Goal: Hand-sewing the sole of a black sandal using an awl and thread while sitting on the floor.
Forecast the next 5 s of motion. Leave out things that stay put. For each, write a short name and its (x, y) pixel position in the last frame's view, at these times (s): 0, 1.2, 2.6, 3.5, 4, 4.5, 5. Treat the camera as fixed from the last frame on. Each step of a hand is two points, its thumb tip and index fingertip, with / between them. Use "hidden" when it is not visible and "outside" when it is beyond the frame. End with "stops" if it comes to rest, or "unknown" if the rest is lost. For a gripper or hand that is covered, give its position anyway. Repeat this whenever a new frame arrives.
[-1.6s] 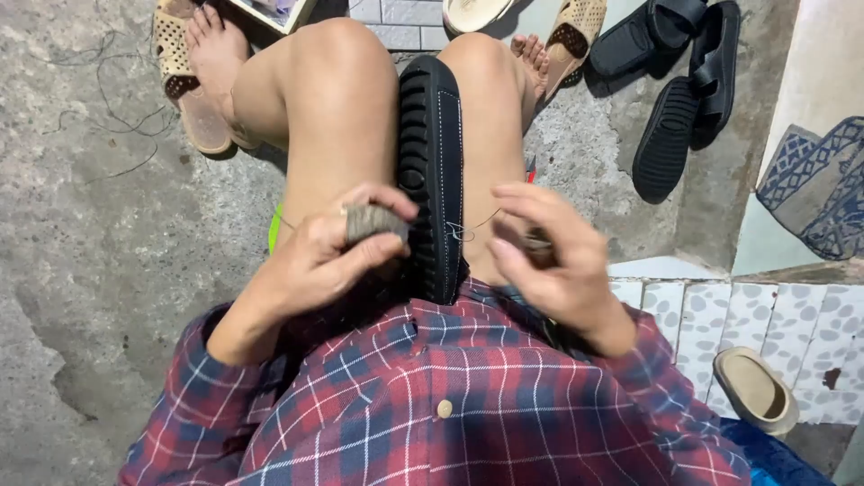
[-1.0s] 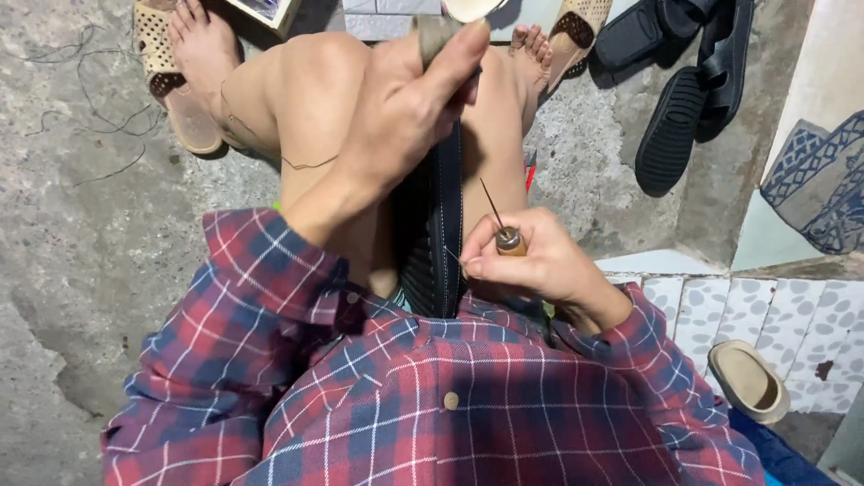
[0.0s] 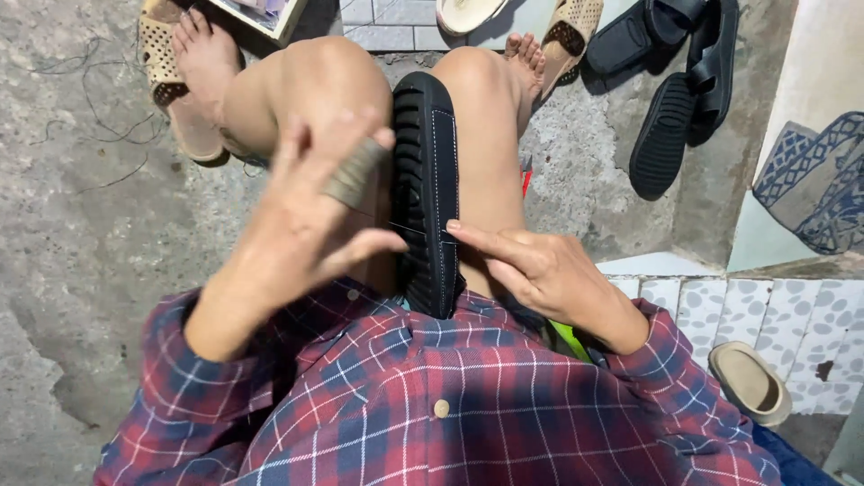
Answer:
wooden-handled sewing awl: (497, 247) (481, 241) (517, 270) (486, 268) (607, 266) (501, 232) (504, 223)
thin dark sewing thread: (408, 229) hidden (456, 236) (447, 241) (465, 246) (449, 242) (447, 226)
left hand: (405, 245)/(379, 130) (426, 262)/(412, 180) (366, 207)/(346, 220) (436, 289)/(404, 292) (381, 270)/(391, 282) outside/(421, 65) outside/(347, 25)
right hand: (495, 257)/(452, 227) (471, 252)/(441, 231) (528, 282)/(492, 265) (483, 274)/(466, 268) (574, 275)/(575, 230) (465, 253)/(466, 257) (480, 227)/(482, 222)

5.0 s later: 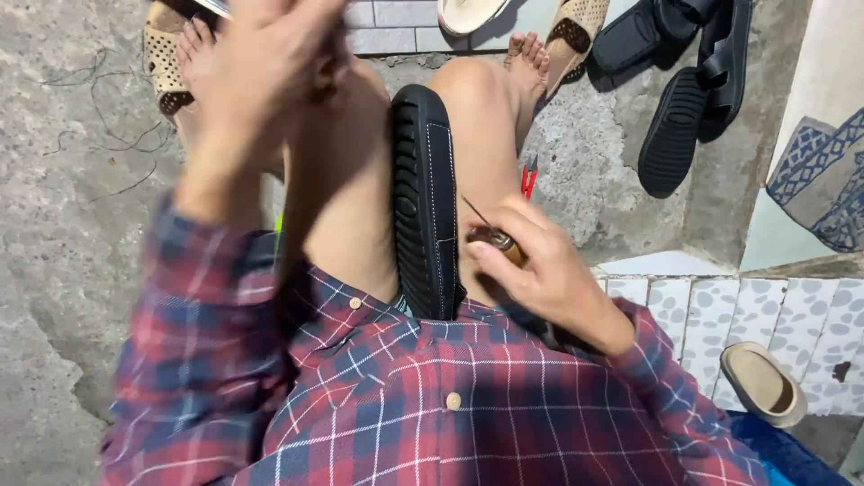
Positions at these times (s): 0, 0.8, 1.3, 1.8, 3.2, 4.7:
wooden-handled sewing awl: (498, 239) (498, 252) (486, 241) (478, 243) (562, 275) (830, 300)
thin dark sewing thread: (443, 240) (440, 239) hidden hidden (465, 243) (450, 247)
left hand: outside/(337, 46) (438, 281)/(368, 241) (436, 277)/(368, 245) (429, 281)/(405, 177) (414, 227)/(368, 248) (365, 276)/(309, 292)
right hand: (474, 243)/(477, 237) (501, 267)/(449, 233) (484, 252)/(444, 230) (464, 255)/(435, 232) (566, 285)/(513, 253) outside/(837, 278)

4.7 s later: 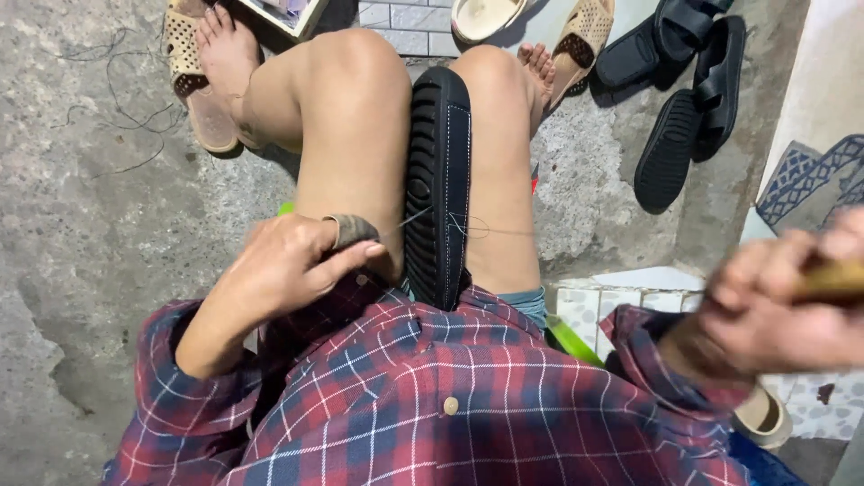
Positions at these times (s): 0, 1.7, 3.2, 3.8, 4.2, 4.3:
wooden-handled sewing awl: (823, 281) (508, 205) (479, 212) (493, 211) (497, 212) (517, 218)
thin dark sewing thread: (462, 223) hidden hidden (423, 202) (428, 212) (433, 206)
right hand: outside/(830, 259) (501, 216)/(482, 184) (467, 225)/(444, 202) (474, 228)/(451, 204) (481, 227)/(454, 206) (514, 236)/(473, 212)

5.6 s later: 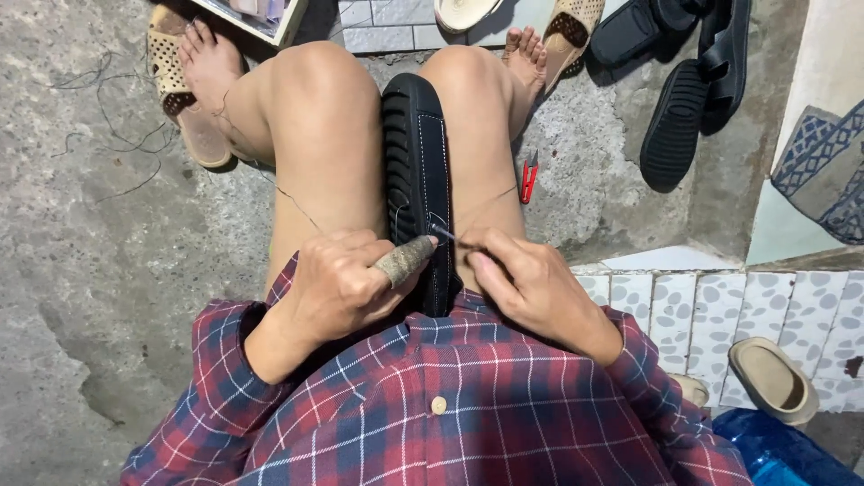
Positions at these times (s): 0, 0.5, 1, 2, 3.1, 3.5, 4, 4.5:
wooden-handled sewing awl: (475, 248) (591, 236) (492, 225) (489, 221) (462, 201) (464, 204) (469, 204) (552, 220)
thin dark sewing thread: (437, 224) (441, 226) (438, 230) (431, 210) (408, 223) (398, 229) (405, 202) (455, 209)
left hand: (419, 266)/(400, 268) (360, 243)/(372, 240) (401, 4)/(395, 87) (388, 202)/(370, 116) (421, 231)/(351, 205) (363, 260)/(364, 248) (374, 212)/(387, 180) (396, 200)/(365, 209)
right hand: (474, 257)/(459, 252) (570, 250)/(553, 195) (456, 250)/(459, 250) (477, 232)/(441, 199) (446, 210)/(424, 194) (452, 219)/(428, 201) (457, 217)/(431, 200) (541, 233)/(494, 206)

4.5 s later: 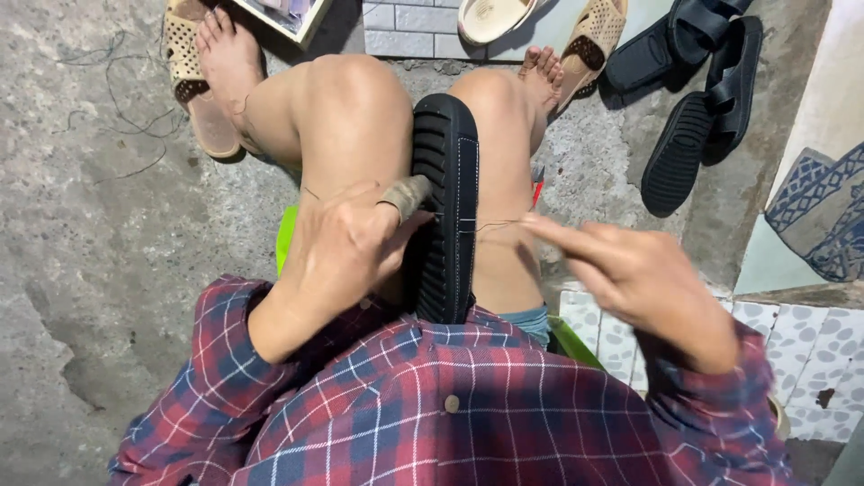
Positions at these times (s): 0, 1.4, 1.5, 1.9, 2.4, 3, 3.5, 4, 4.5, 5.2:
wooden-handled sewing awl: (574, 248) (547, 295) (659, 331) (509, 255) (509, 215) (520, 245) (509, 234) (514, 233) (484, 211) (496, 222)
thin dark sewing thread: (479, 229) (466, 237) (473, 234) (465, 230) (446, 207) (445, 207) (448, 197) (448, 197) (448, 197) (437, 217)
left hand: (425, 218)/(393, 224) (429, 279)/(420, 263) (410, 265)/(385, 256) (412, 234)/(430, 242) outside/(454, 38) (353, 113)/(346, 61) (448, 258)/(370, 224) (455, 251)/(389, 201) (447, 248)/(380, 212) (399, 280)/(405, 270)
right hand: (562, 259)/(518, 229) (545, 288)/(523, 294) (688, 314)/(650, 324) (485, 259)/(494, 223) (467, 237)/(469, 236) (511, 253)/(489, 216) (495, 245)/(466, 208) (512, 250)/(466, 207) (466, 220)/(448, 200) (475, 228)/(457, 198)

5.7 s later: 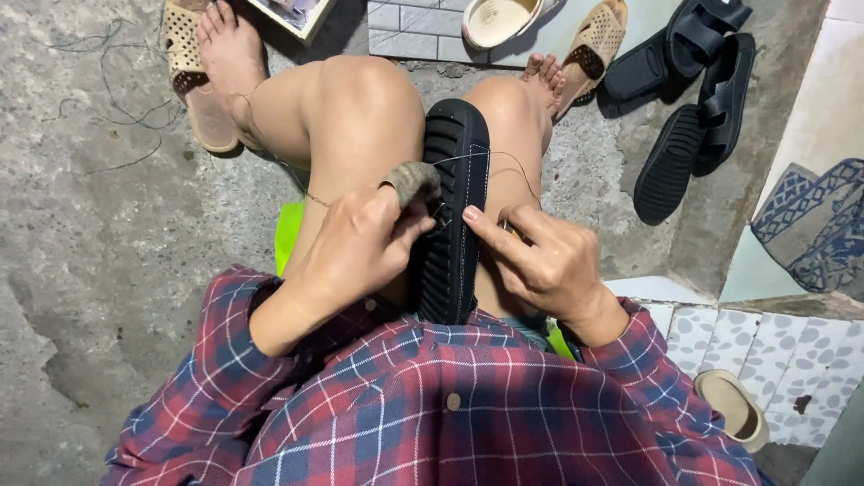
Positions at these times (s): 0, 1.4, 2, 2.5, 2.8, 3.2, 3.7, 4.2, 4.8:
wooden-handled sewing awl: (510, 227) (503, 258) (645, 279) (548, 316) (529, 263) (511, 253) (528, 279) (519, 263) (506, 254)
thin dark sewing thread: (443, 203) (466, 221) stops
left hand: (428, 222)/(410, 218) (467, 257)/(421, 275) (415, 253)/(374, 201) (368, 254)/(330, 269) (412, 303)/(406, 289) (392, 278)/(358, 287) (401, 298)/(346, 301) (393, 265)/(413, 279) (387, 251)/(401, 259)
right hand: (498, 246)/(466, 218) (505, 266)/(492, 255) (640, 269)/(620, 268) (550, 322)/(541, 311) (527, 272)/(521, 255) (508, 263)/(512, 260) (524, 282)/(512, 286) (521, 275)/(518, 271) (505, 265)/(502, 263)

